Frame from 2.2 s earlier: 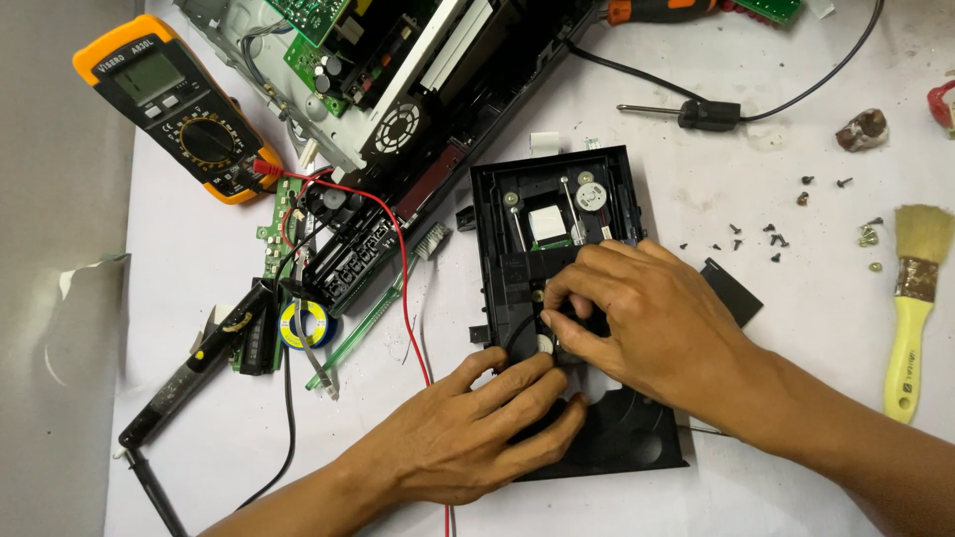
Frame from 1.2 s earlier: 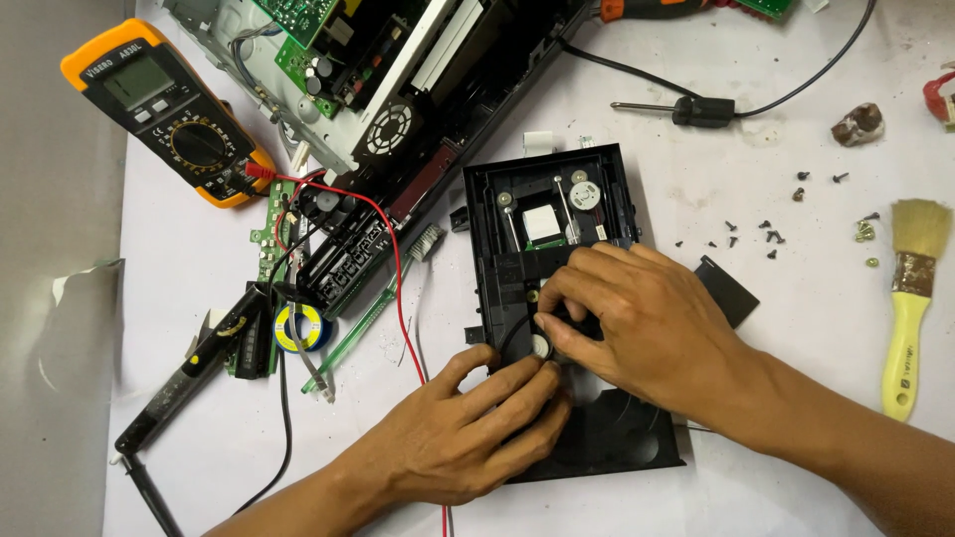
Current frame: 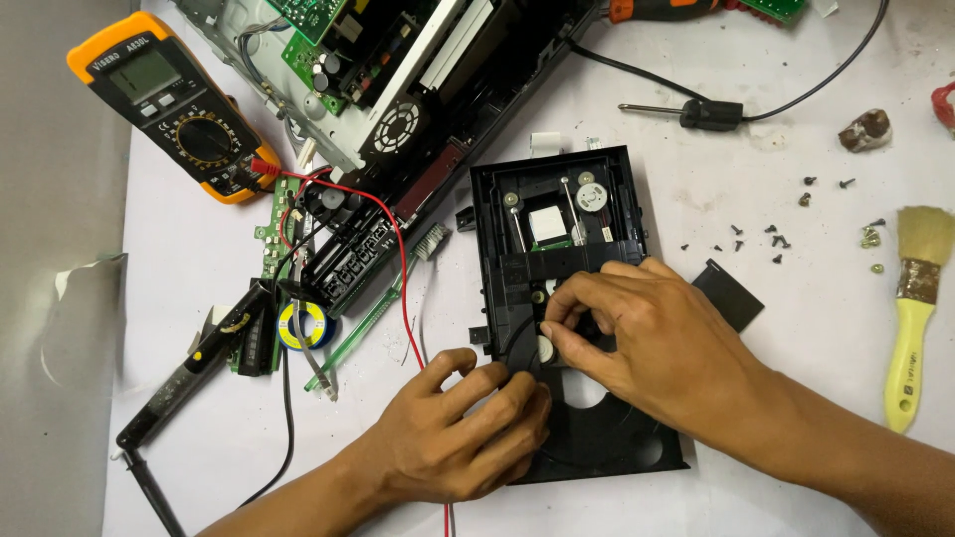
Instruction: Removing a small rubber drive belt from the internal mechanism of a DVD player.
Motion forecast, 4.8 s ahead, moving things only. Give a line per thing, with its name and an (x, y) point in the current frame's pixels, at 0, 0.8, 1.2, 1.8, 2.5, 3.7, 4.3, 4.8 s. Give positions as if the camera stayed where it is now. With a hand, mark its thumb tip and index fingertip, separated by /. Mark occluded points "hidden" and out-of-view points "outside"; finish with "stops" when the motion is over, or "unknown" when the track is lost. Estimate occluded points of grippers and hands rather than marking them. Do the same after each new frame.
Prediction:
left hand: (540, 424)/(541, 402) (539, 477)/(547, 462) (540, 477)/(547, 461) (539, 475)/(549, 461) (543, 473)/(551, 458) (540, 472)/(547, 460) (540, 475)/(549, 460) (551, 495)/(550, 412)
right hand: (547, 332)/(558, 318) (546, 340)/(540, 318) (544, 336)/(537, 322) (570, 355)/(552, 332) (568, 353)/(555, 345) (557, 347)/(542, 331) (564, 350)/(553, 334) (568, 349)/(559, 328)

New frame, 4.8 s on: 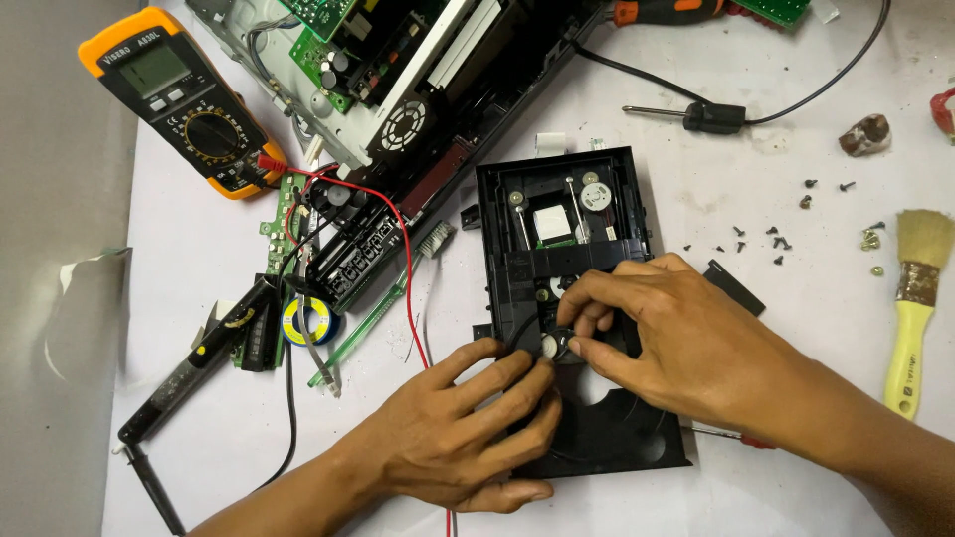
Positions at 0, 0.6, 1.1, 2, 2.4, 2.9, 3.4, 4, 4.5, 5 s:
left hand: (555, 491)/(555, 408) (554, 481)/(549, 408) (554, 479)/(550, 407) (553, 479)/(550, 411) (556, 479)/(553, 408) (555, 480)/(552, 410) (555, 481)/(552, 409) (557, 479)/(553, 408) (555, 480)/(552, 409) (556, 502)/(553, 441)
right hand: (572, 347)/(563, 327) (553, 343)/(543, 316) (554, 344)/(544, 315) (551, 334)/(544, 309) (552, 338)/(543, 315) (588, 327)/(545, 326) (578, 312)/(553, 320) (587, 305)/(560, 314) (586, 308)/(559, 316) (579, 313)/(557, 320)

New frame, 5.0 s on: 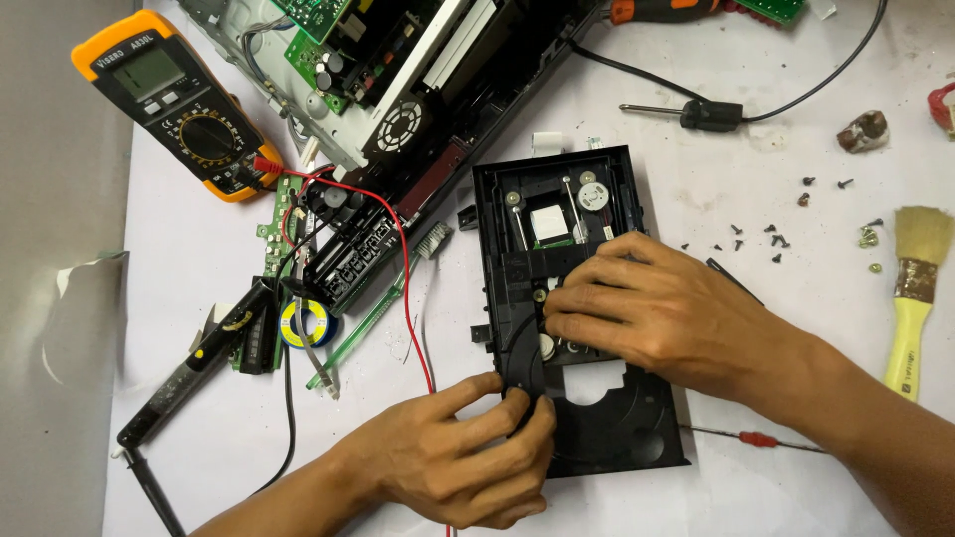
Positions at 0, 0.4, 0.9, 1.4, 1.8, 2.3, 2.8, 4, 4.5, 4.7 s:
left hand: (553, 502)/(549, 441) (551, 496)/(547, 438) (552, 495)/(548, 438) (553, 493)/(550, 439) (553, 492)/(554, 433) (557, 473)/(546, 401) stops
right hand: (575, 313)/(553, 321) (585, 318)/(554, 324) (583, 323)/(562, 334) (586, 341)/(558, 339) (592, 332)/(556, 333) (589, 319)/(566, 326) (567, 315)/(550, 324) (570, 315)/(550, 323) (565, 320)/(549, 327) (555, 318)/(557, 329)

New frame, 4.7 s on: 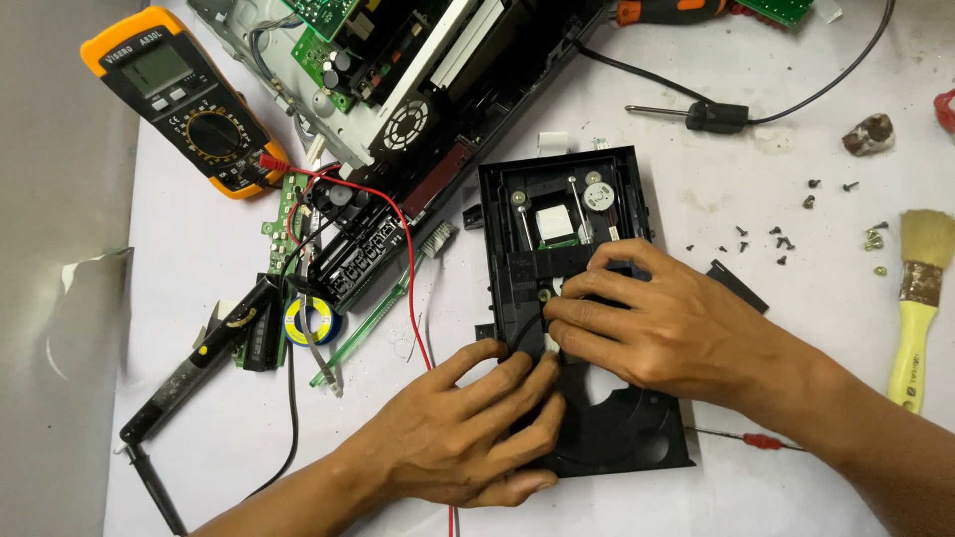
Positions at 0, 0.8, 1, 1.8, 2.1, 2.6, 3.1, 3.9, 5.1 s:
left hand: (559, 476)/(556, 407) (548, 429)/(547, 360) (550, 421)/(543, 356) (546, 409)/(556, 332) (545, 410)/(552, 333) (552, 458)/(542, 356) (533, 424)/(520, 340) (540, 419)/(540, 345) (544, 408)/(547, 334)
right hand: (561, 317)/(563, 328) (576, 291)/(557, 294) (573, 294)/(560, 298) (601, 298)/(573, 296) (599, 310)/(578, 309) (588, 306)/(580, 311) (575, 318)/(561, 319) (558, 327)/(556, 320) (578, 322)/(561, 319)

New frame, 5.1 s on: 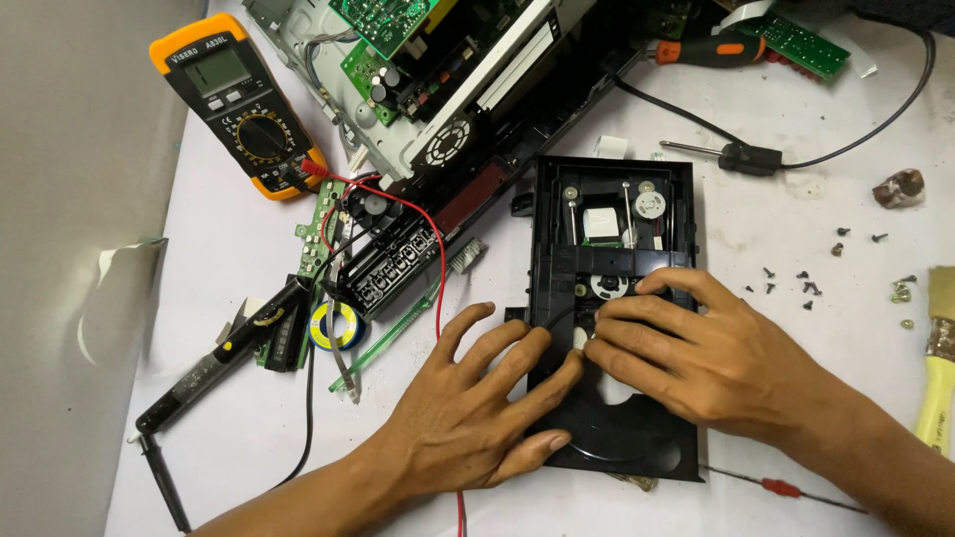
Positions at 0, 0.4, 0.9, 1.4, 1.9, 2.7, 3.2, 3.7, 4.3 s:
right hand: (608, 349)/(591, 344) (615, 344)/(593, 339) (633, 344)/(592, 323) (626, 338)/(587, 320) (628, 334)/(585, 315) (633, 332)/(584, 324) (629, 339)/(586, 330) stops

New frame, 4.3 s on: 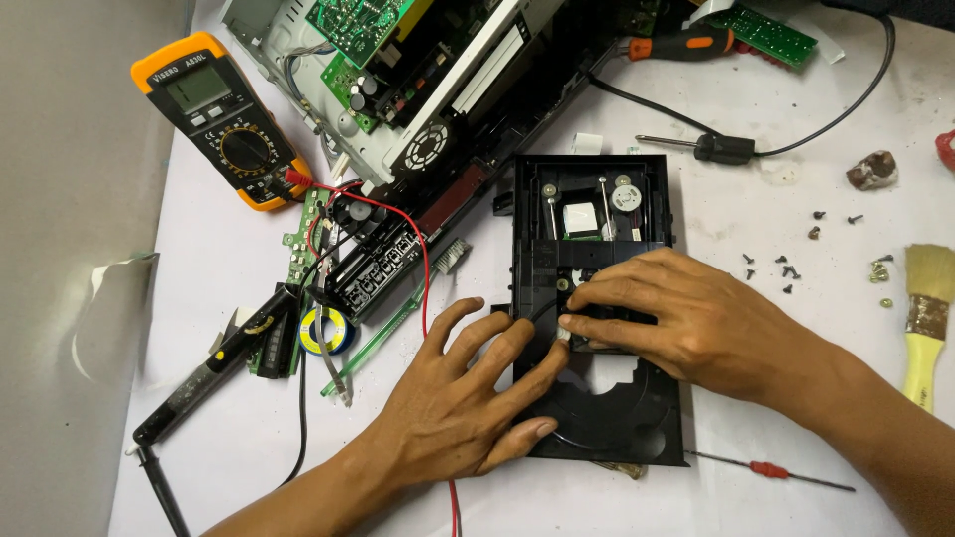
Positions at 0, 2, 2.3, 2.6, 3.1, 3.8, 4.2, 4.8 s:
left hand: (556, 418)/(562, 351) (553, 419)/(558, 351) (550, 419)/(559, 351) (551, 420)/(557, 351) (550, 418)/(559, 351) (552, 418)/(561, 349) (547, 417)/(562, 352) (540, 408)/(547, 358)

